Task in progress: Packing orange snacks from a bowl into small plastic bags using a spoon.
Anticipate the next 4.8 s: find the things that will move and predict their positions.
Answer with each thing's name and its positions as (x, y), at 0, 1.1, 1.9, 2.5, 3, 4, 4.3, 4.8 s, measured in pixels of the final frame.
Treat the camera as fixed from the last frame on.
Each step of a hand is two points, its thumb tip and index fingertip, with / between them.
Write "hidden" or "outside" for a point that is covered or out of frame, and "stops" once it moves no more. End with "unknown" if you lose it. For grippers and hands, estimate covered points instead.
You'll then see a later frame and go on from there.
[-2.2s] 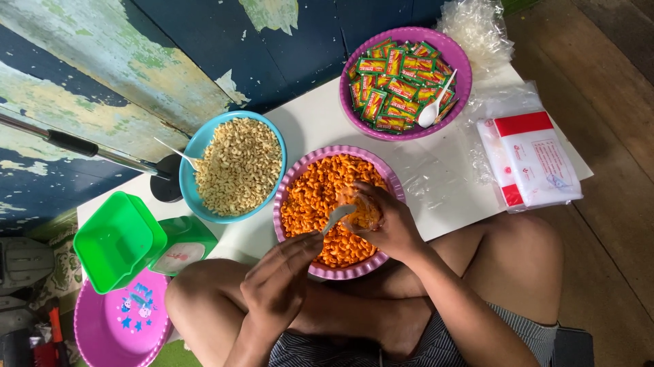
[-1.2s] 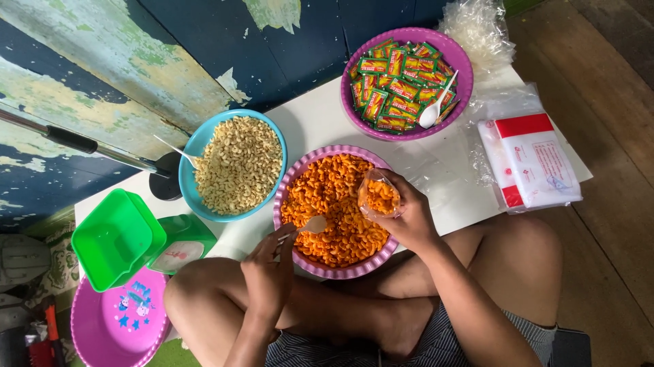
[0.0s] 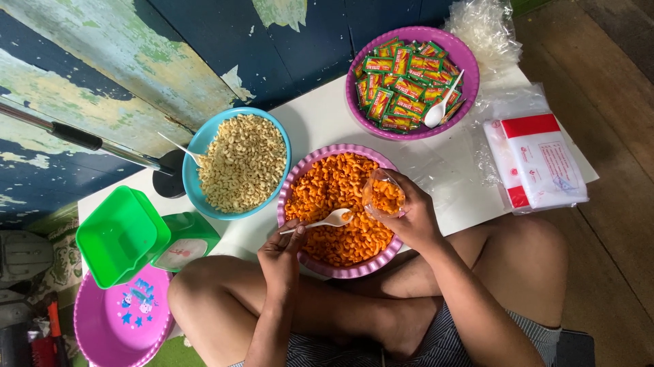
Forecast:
white plastic spoon: (319, 222) (307, 226) (311, 226) (288, 217) (304, 215) (318, 216) (317, 215) (306, 219)
small clear plastic bag of orange snacks: (384, 195) (363, 212) (358, 217) (371, 204) (371, 204) (371, 204) (372, 203) (377, 200)
left hand: (303, 227)/(300, 221) (282, 241)/(274, 228) (283, 262)/(295, 256) (281, 224)/(279, 215) (291, 218)/(287, 212) (308, 216)/(308, 211) (300, 213)/(301, 215) (283, 220)/(281, 215)
right hand: (368, 214)/(378, 174) (351, 232)/(356, 189) (350, 238)/(353, 192) (361, 221)/(368, 184) (360, 222)/(367, 184) (359, 220)/(364, 184) (364, 221)/(368, 185) (366, 217)/(371, 183)

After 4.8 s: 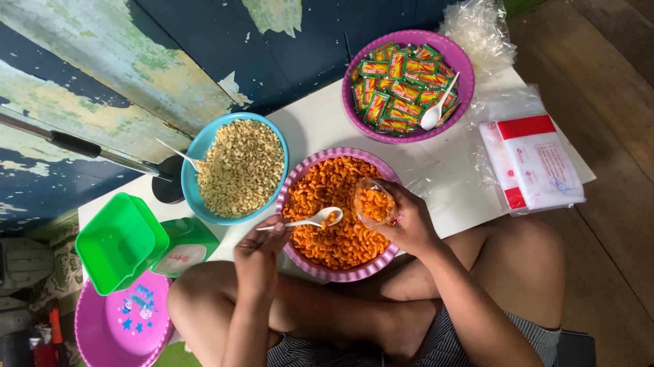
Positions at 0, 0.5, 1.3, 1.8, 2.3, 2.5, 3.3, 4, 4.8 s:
white plastic spoon: (305, 222) (315, 209) (331, 227) (310, 221) (283, 209) (287, 209) (287, 208) (288, 207) (294, 210)
small clear plastic bag of orange snacks: (375, 203) (364, 215) (360, 219) (361, 217) (404, 186) (429, 169) (425, 152) (414, 147) (408, 146)
left hand: (282, 224)/(279, 219) (292, 217)/(288, 205) (309, 271)/(324, 259) (281, 255)/(290, 252) (269, 218)/(265, 211) (275, 218)/(271, 211) stops
right hand: (364, 220)/(369, 186) (356, 232)/(361, 191) (349, 242)/(350, 196) (353, 237)/(354, 197) (384, 199)/(403, 163) (407, 182)/(435, 146) (410, 163)/(428, 145) (407, 154)/(427, 141) (402, 163)/(421, 146)

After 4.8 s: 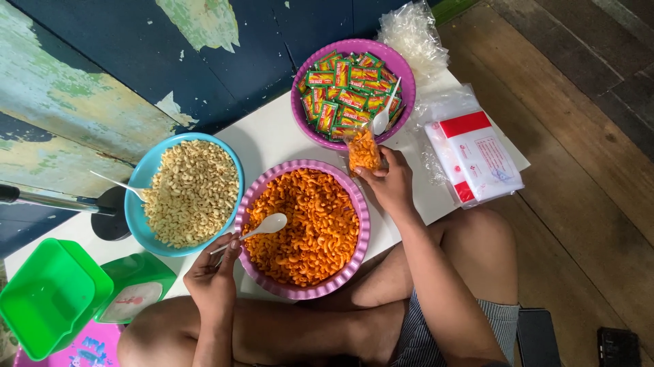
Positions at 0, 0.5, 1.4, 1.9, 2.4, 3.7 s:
white plastic spoon: (253, 231) (255, 233) (265, 242) (252, 240) (245, 236) (262, 232)
left hand: (236, 242)/(232, 235) (238, 243)/(234, 235) (261, 259)/(254, 253) (242, 249)/(239, 248) (234, 242)/(231, 247) (243, 233)/(243, 241)
right hand: (359, 170)/(375, 151) (359, 172)/(381, 148) (312, 246)/(308, 242) (334, 218)/(332, 210) (354, 194)/(358, 184) (357, 191)/(358, 181)

